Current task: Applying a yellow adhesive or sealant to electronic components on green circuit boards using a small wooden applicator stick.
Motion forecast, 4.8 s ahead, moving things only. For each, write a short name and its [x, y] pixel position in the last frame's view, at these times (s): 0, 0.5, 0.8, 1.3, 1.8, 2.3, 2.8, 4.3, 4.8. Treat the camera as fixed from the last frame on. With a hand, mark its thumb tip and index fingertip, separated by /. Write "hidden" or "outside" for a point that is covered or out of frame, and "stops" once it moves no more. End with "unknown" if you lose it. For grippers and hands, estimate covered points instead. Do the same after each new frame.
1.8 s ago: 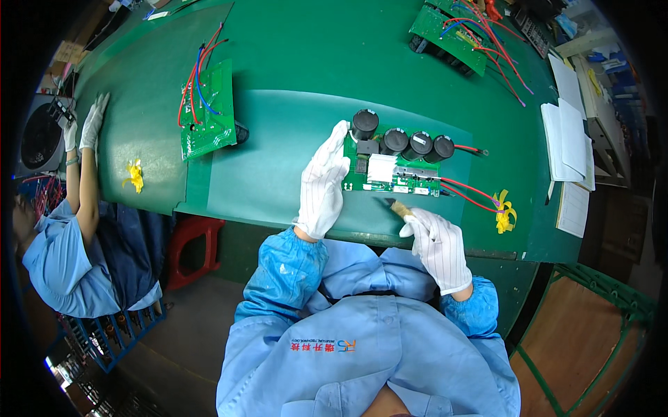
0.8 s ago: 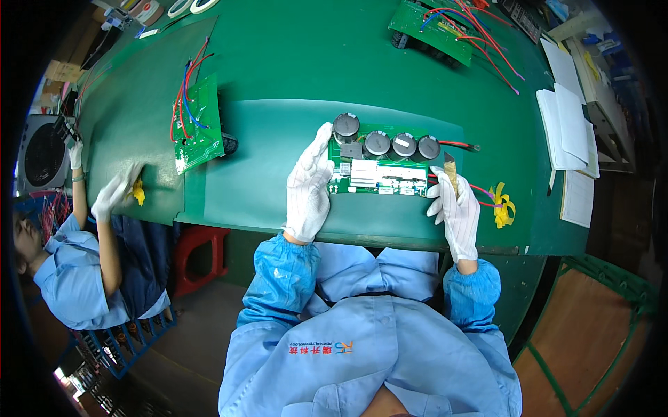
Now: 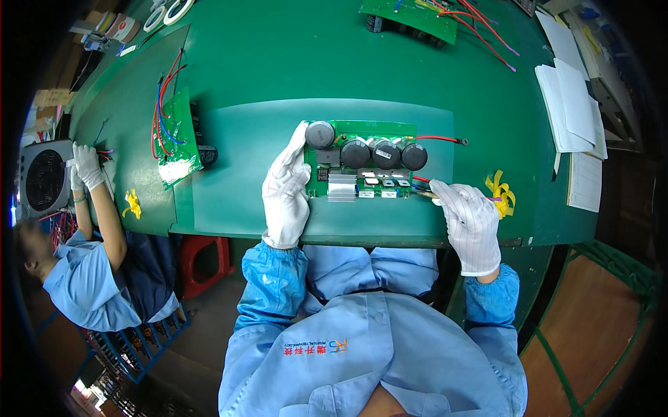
small tan applicator stick with blade tip: [428, 194] [422, 191] [422, 190] [420, 192] [415, 197] [412, 196] [413, 198] [409, 187] [451, 188]
left hand: [306, 171]/[295, 135] [300, 167]/[298, 137] [302, 166]/[300, 139] [300, 165]/[302, 139] [298, 164]/[300, 140] [298, 161]/[300, 140] [300, 162]/[301, 139] [303, 164]/[308, 140] [304, 163]/[302, 138]
right hand: [445, 205]/[439, 182] [438, 201]/[430, 179] [437, 199]/[428, 179] [436, 203]/[429, 180] [429, 204]/[424, 182] [433, 206]/[423, 185] [435, 210]/[422, 189] [428, 195]/[420, 176] [429, 185]/[422, 180]

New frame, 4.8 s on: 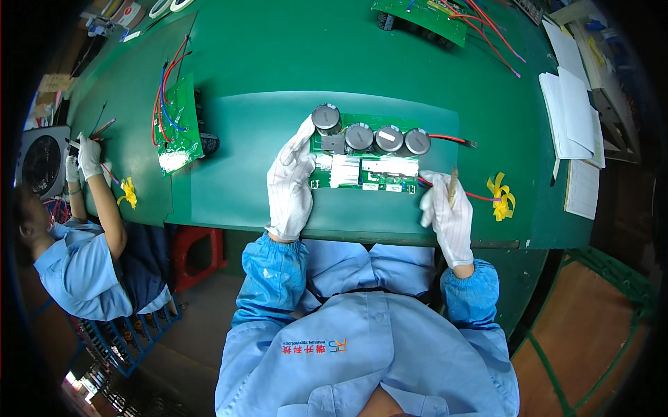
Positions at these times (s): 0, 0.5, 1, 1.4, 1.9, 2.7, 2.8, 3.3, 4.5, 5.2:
small tan applicator stick with blade tip: [453, 188] [427, 186] [426, 185] [432, 181] [401, 181] [399, 182] [399, 182] [402, 181] [398, 185] [405, 183]
left hand: [308, 156]/[307, 130] [303, 158]/[304, 130] [308, 160]/[304, 128] [309, 160]/[305, 127] [305, 156]/[311, 127] [307, 154]/[313, 125] [308, 153]/[313, 125] [307, 151]/[314, 125] [314, 160]/[308, 128] [368, 199]/[345, 130]
right hand: [432, 183]/[425, 178] [413, 187]/[413, 170] [412, 189]/[413, 171] [422, 193]/[437, 166] [424, 198]/[413, 178] [422, 195]/[415, 179] [422, 196]/[413, 179] [425, 196]/[414, 176] [418, 191]/[412, 179] [430, 200]/[414, 168]

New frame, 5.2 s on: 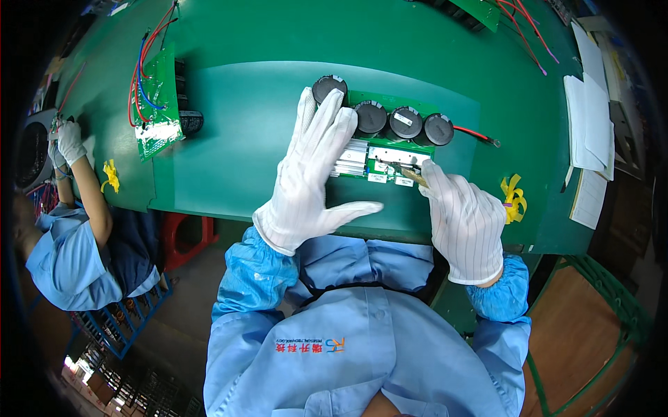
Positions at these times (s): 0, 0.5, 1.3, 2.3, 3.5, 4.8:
small tan applicator stick with blade tip: [415, 177] [407, 176] [408, 176] [411, 170] [410, 165] [414, 162]
left hand: [372, 193]/[352, 113] [364, 179]/[349, 113] [368, 180]/[354, 116] [367, 176]/[352, 114] [369, 173]/[354, 111] [367, 171]/[353, 107]
right hand: [441, 198]/[429, 163] [439, 195]/[423, 174] [442, 191]/[423, 169] [435, 186]/[423, 168] [440, 180]/[423, 158] [447, 178]/[427, 164]

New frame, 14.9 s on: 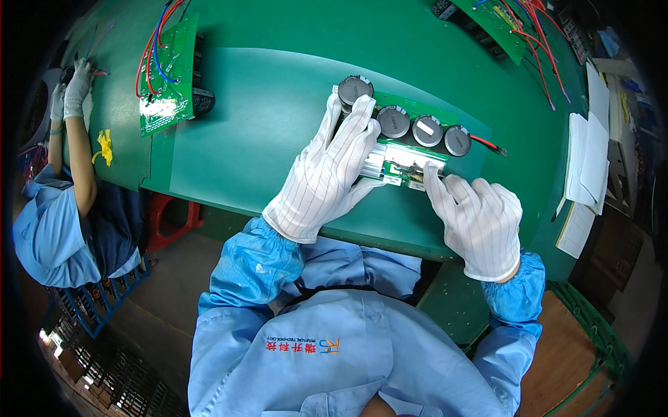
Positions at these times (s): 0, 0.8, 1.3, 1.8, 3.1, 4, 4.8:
green circuit board with four black capacitors and red wires: [392, 139] [394, 146] [384, 142] [309, 114] [319, 110] [327, 41] [333, 44]
small tan applicator stick with blade tip: [417, 177] [312, 364] [291, 350] [397, 196] [452, 196] [496, 222] [546, 236]
left hand: [378, 180]/[380, 120] [373, 177]/[374, 116] [371, 168]/[371, 117] [315, 146]/[268, 88] [331, 224]/[318, 156] [361, 127]/[356, 65] [485, 246]/[501, 211]
right hand: [455, 199]/[436, 169] [340, 368]/[314, 356] [335, 345]/[304, 334] [397, 203]/[390, 179] [443, 203]/[442, 187] [487, 225]/[485, 203] [538, 235]/[537, 212]

